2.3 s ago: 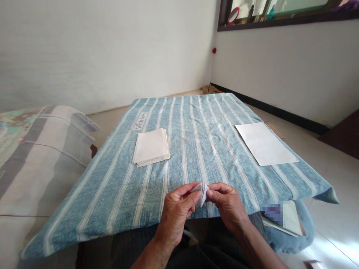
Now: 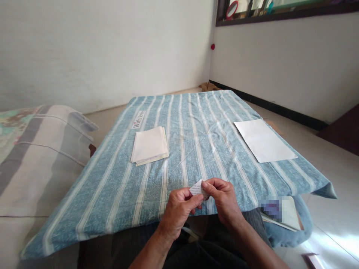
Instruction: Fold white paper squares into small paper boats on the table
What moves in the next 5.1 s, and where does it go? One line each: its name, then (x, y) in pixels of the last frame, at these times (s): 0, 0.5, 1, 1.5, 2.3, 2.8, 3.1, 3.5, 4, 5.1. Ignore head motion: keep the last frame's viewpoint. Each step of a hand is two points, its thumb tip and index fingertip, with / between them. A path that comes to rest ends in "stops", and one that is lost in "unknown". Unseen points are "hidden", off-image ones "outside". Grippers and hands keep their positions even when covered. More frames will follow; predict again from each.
folded white paper boat: (198, 189) (198, 194) (195, 198) (198, 192) (199, 184) (195, 179) (193, 180) (191, 180) (190, 179) (195, 180)
left hand: (203, 194)/(202, 201) (198, 191)/(198, 194) (196, 186)/(197, 194) (191, 184)/(192, 188) (188, 182)/(188, 178) (196, 183)/(190, 176) (192, 182)/(187, 175) (193, 181)/(186, 173) (192, 181)/(187, 174) (199, 183)/(201, 179)
right hand: (203, 182)/(203, 191) (200, 188)/(200, 195) (199, 187)/(199, 194) (204, 181)/(203, 186) (208, 180)/(206, 181) (206, 185)/(202, 182) (205, 188)/(200, 186) (197, 177)/(197, 181) (195, 180)/(193, 188) (200, 179)/(200, 183)

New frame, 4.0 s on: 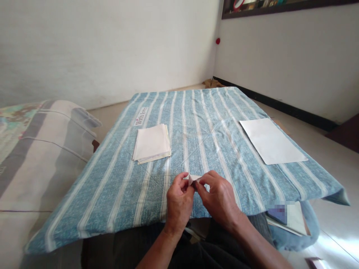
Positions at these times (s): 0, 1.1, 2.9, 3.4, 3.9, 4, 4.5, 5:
left hand: (195, 182)/(190, 174) (203, 184)/(206, 180) (192, 188)/(192, 193) unknown
right hand: (199, 182)/(197, 189) (204, 180)/(204, 184) (206, 189)/(204, 195) (208, 195)/(202, 197) (203, 194)/(201, 197) stops

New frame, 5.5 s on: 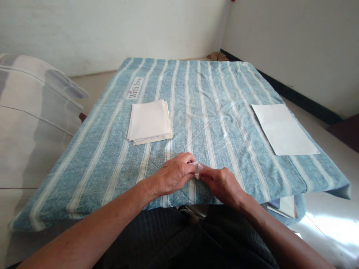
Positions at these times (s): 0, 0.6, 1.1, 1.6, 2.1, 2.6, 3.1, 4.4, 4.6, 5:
folded white paper boat: (197, 168) (197, 169) (197, 170) (195, 173) (196, 175) (196, 180) (198, 189) (207, 192) (206, 191) (221, 191)
left hand: (193, 174)/(198, 176) (193, 178)/(196, 178) (193, 177)/(198, 176) (188, 178)/(190, 183) (190, 182)/(191, 166) (197, 174)/(197, 171) (198, 180)/(197, 182) (208, 190)/(205, 184) (206, 189)/(205, 185) (209, 205)/(218, 200)
right hand: (204, 176)/(201, 181) (204, 174)/(197, 176) (205, 179)/(196, 173) (211, 184)/(205, 189) (208, 186)/(199, 181) (209, 189)/(204, 191) (212, 190)/(202, 192) (206, 186)/(206, 188) (207, 185)/(206, 187) (214, 187)/(212, 183)

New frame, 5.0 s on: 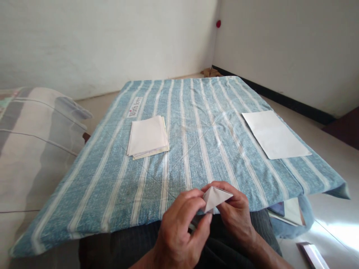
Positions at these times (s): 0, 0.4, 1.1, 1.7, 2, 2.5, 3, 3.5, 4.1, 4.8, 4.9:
folded white paper boat: (215, 199) (222, 202) (216, 203) (211, 205) (209, 206) (206, 207) (200, 194) (199, 187) (195, 188) (201, 207) (201, 208)
left hand: (203, 213)/(210, 207) (210, 223)/(218, 215) (215, 207)/(211, 210) (211, 210)/(208, 212) (204, 211)/(204, 208) (199, 208)/(200, 206) (199, 200)/(200, 197) (200, 197)/(200, 192) (198, 196)/(199, 192) (193, 207)/(198, 197) (194, 208)/(199, 197)
right hand: (209, 195)/(207, 192) (212, 199)/(211, 192) (206, 199)/(206, 195) (204, 202)/(202, 197) (204, 200)/(202, 193) (203, 200)/(199, 189) (209, 216)/(202, 203) (206, 198)/(198, 197) (202, 199)/(194, 203) (204, 198)/(202, 201) (203, 201)/(202, 205)

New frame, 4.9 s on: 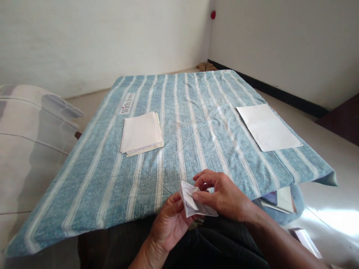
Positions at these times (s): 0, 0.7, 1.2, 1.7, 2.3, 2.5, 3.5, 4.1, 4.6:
folded white paper boat: (194, 201) (188, 199) (187, 199) (188, 204) (186, 201) (184, 198) (177, 114) (178, 104) (181, 103)
left hand: (186, 202)/(192, 191) (184, 198)/(186, 194) (181, 202)/(186, 196) (182, 202)/(187, 196) (181, 203)/(185, 198) (175, 202)/(181, 192) (171, 115)/(173, 114) (170, 103)/(175, 105) (174, 103)/(177, 105)
right hand: (196, 195)/(195, 198) (197, 190)/(197, 196) (198, 189)/(197, 196) (195, 192)/(197, 203) (187, 191)/(193, 199) (190, 192)/(191, 199) (188, 110)/(186, 108) (188, 112)/(184, 107) (186, 112)/(181, 109)

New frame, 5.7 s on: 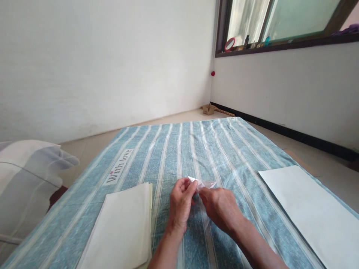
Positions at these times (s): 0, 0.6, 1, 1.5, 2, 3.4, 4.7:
folded white paper boat: (202, 185) (194, 191) (194, 191) (195, 193) (195, 193) (195, 193) (200, 195)
left hand: (197, 183)/(193, 180) (188, 191)/(189, 188) (184, 191)/(186, 192) (186, 191)/(188, 191) (184, 194)/(187, 188) (190, 198)/(194, 187) (194, 194)/(197, 196)
right hand: (205, 194)/(199, 194) (210, 193)/(206, 190) (209, 195)/(205, 198) (209, 198)/(209, 205) (208, 199)/(208, 205) (202, 193)/(198, 196) (204, 189)/(202, 195)

